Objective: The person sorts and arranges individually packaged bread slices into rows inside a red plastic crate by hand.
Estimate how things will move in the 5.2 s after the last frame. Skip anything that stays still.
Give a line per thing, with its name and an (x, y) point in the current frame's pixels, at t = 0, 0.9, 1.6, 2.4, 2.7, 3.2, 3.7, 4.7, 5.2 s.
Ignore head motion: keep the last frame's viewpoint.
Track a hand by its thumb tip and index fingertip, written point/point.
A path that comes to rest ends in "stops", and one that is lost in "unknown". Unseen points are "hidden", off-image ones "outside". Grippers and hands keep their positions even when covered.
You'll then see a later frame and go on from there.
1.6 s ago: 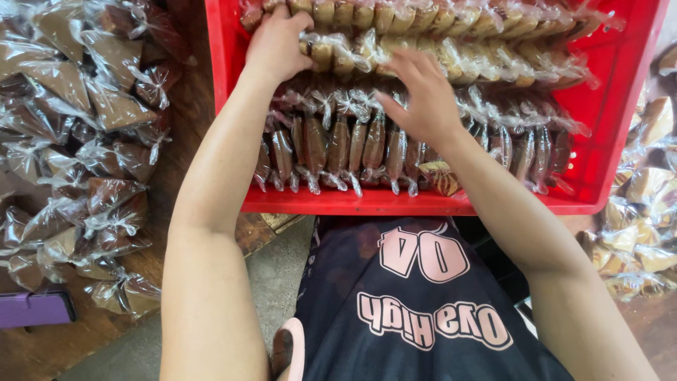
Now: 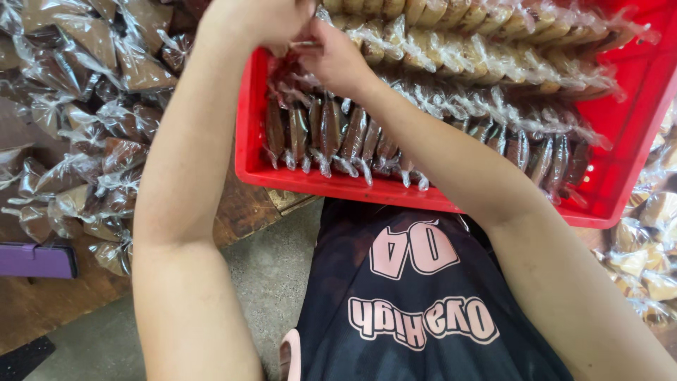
wrapped golden bread slices: hidden (331, 36) hidden hidden hidden (363, 40) stops
wrapped marbled bread wedge: hidden hidden hidden (652, 256) (652, 256) (652, 256) (648, 247) (638, 227) (644, 234)
wrapped marbled bread wedge: hidden hidden hidden (665, 208) (665, 208) (665, 208) (656, 191) (641, 190) (641, 190)
left hand: (296, 13)/(297, 14) (304, 32)/(307, 16) (350, 73)/(363, 20) (576, 104)/(620, 79) (572, 115)/(623, 79) (637, 113)/(657, 88) (628, 114)/(647, 93) (561, 100)/(600, 56) (533, 96)/(538, 59)
right hand: (301, 60)/(293, 38) (380, 160)/(380, 140) (461, 195)/(473, 191) (637, 280)/(643, 268) (656, 273)/(664, 261) (628, 214)/(665, 203) (646, 208)/outside (652, 241)/(668, 241) (662, 233)/outside

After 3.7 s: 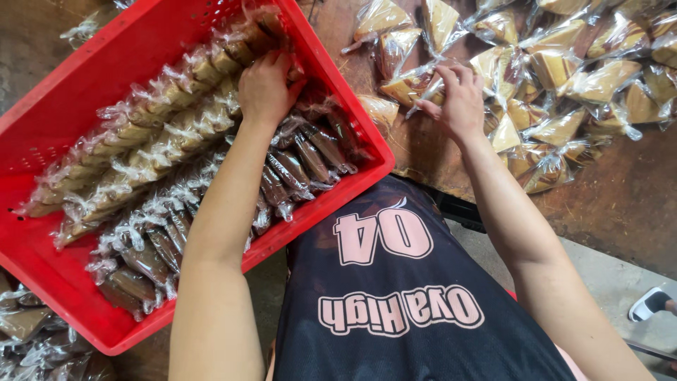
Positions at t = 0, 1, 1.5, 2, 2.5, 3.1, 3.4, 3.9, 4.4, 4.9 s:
wrapped marbled bread wedge: (495, 70) (495, 70) (486, 81) (471, 73) (295, 90) (261, 6) (254, 11) (235, 24) stops
wrapped marbled bread wedge: (471, 117) (432, 120) (432, 126) (432, 126) (430, 117) (444, 133) (415, 81) (252, 66) (241, 28) (240, 32)
wrapped marbled bread wedge: (440, 23) (440, 23) (440, 23) (440, 23) (440, 23) (440, 23) (440, 23) (418, 20) (395, 17) (360, 48)
wrapped marbled bread wedge: (410, 87) (401, 97) stops
left hand: (303, 81)/(289, 63) (252, 119)/(233, 78) (241, 131)/(216, 109) (313, 139)/(285, 93) (303, 97)/(294, 85) outside outside/(252, 9) (248, 74)/(245, 60) (245, 36)/(226, 31) (337, 77)/(319, 12)
right hand: (420, 104)/(439, 69) (451, 120)/(465, 107) (463, 102)/(479, 76) (497, 82)/(490, 68) (426, 109)/(433, 93) (428, 128)/(448, 136) (424, 81)/(440, 66) (350, 1)/outside (394, 23)/(394, 10) (393, 31)/(397, 24)

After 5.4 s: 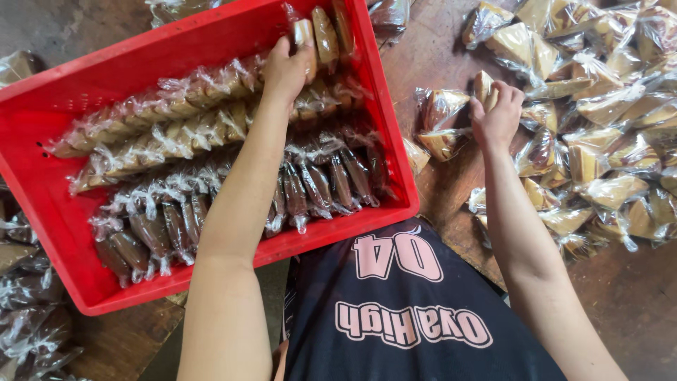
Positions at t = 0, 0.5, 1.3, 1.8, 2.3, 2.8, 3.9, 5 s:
wrapped marbled bread wedge: (484, 90) (473, 99) (256, 53) (286, 50) (281, 62) stops
wrapped marbled bread wedge: (439, 143) (439, 143) (446, 145) (437, 144) (275, 86) (263, 49) (261, 65) (261, 65)
wrapped marbled bread wedge: (442, 107) (442, 107) (442, 107) (442, 107) (446, 98) (445, 105) (257, 56) (239, 70)
wrapped golden bread wedge: (416, 156) (416, 156) (416, 156) (416, 156) (416, 156) (416, 156) (452, 132) (220, 62)
left hand: (309, 40)/(306, 45) (346, 46)/(325, 19) (261, 57)/(245, 47) (311, 47)/(281, 26) (285, 99)/(264, 72) (282, 48)/(242, 46) (284, 61)/(238, 52) (237, 55)/(206, 59)
right hand: (475, 103)/(496, 88) (494, 102)/(477, 87) (434, 168)/(459, 148) (461, 165)/(447, 136) (432, 99)/(444, 92) (473, 117)/(467, 102) (467, 135)/(458, 123) (460, 114)/(475, 87)

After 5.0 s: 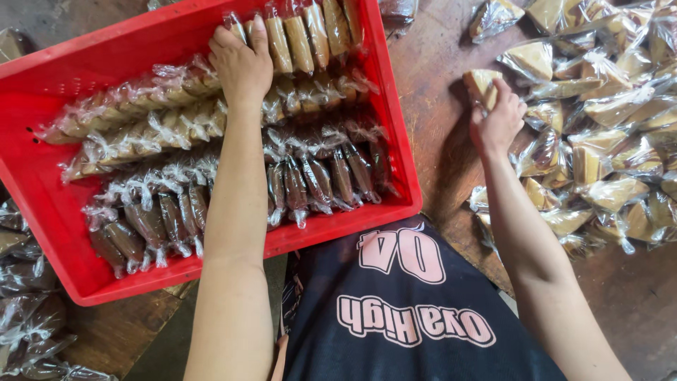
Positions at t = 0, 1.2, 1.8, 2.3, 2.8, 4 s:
wrapped golden bread wedge: (236, 32) (237, 53) stops
wrapped golden bread wedge: (483, 87) (209, 36) (222, 27) (220, 58) stops
wrapped triangular bread slice: (527, 60) (527, 60) (538, 61) (458, 107) (458, 107) (482, 116)
left hand: (255, 25)/(220, 28) (224, 30)/(209, 48) (243, 18)/(210, 25) (223, 65)/(173, 37) (229, 97)/(184, 65) (500, 131)/(498, 112)
right hand: (479, 106)/(499, 79) (402, 158)/(404, 135) (534, 79)/(547, 45) unknown

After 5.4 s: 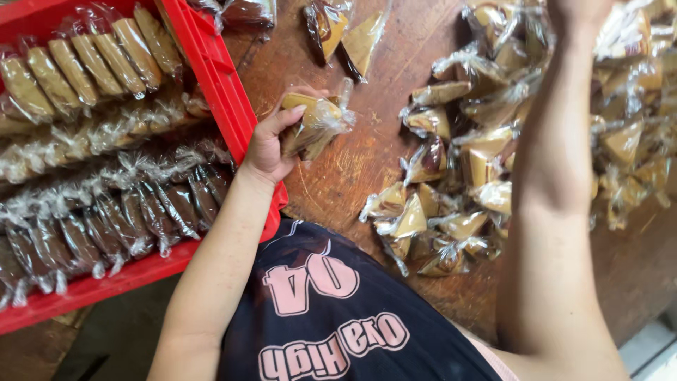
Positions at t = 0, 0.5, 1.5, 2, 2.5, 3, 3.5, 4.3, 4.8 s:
wrapped triangular bread slice: (309, 112) (322, 106) outside outside outside outside outside outside outside
wrapped golden bread wedge: (317, 135) (331, 125) outside outside outside (7, 75) (16, 72) (7, 81) (2, 87)
wrapped marbled bread slices: hidden (477, 69) (58, 87) (38, 66) (53, 66) (37, 62) hidden hidden (26, 78)
left hand: (299, 112)/(314, 97) (317, 114)/(325, 89) outside outside outside outside outside outside outside
right hand: outside (460, 67)/(476, 58) outside outside outside outside outside outside/(13, 23) (379, 127)/(393, 102)

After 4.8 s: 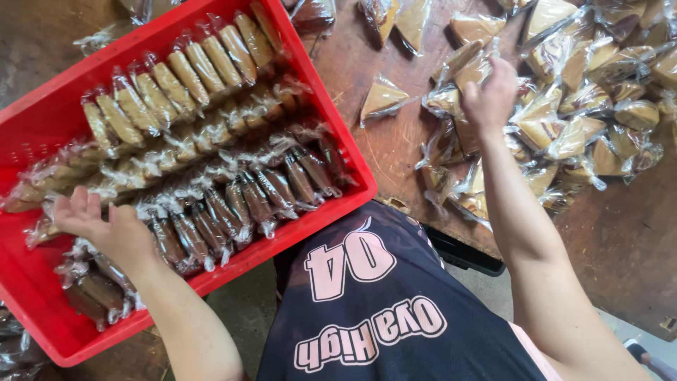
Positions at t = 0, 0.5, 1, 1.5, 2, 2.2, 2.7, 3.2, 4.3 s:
bunch of wrapped bread wedges: (473, 72) (444, 98) (449, 101) (440, 100) (443, 118) (433, 121) (158, 202) (2, 266) (31, 189)
wrapped marbled bread wedge: hidden (599, 45) (599, 45) (599, 45) (599, 45) (569, 45) (529, 28) (141, 216) outside
left hand: (124, 210)/(62, 194) (439, 105)/(441, 63) (444, 86)/(440, 82) (440, 94)/(443, 84) (445, 93)/(459, 84) (408, 104)/(427, 108) (123, 215)/(141, 181) outside (30, 183)/(12, 191)
right hand: (476, 80)/(491, 52) (455, 88)/(481, 62) (488, 103)/(484, 82) (463, 109)/(475, 93) (491, 129)/(478, 98) (550, 67)/(583, 46) (575, 34)/(557, 22) (184, 203)/(171, 184) (69, 201)/(41, 166)

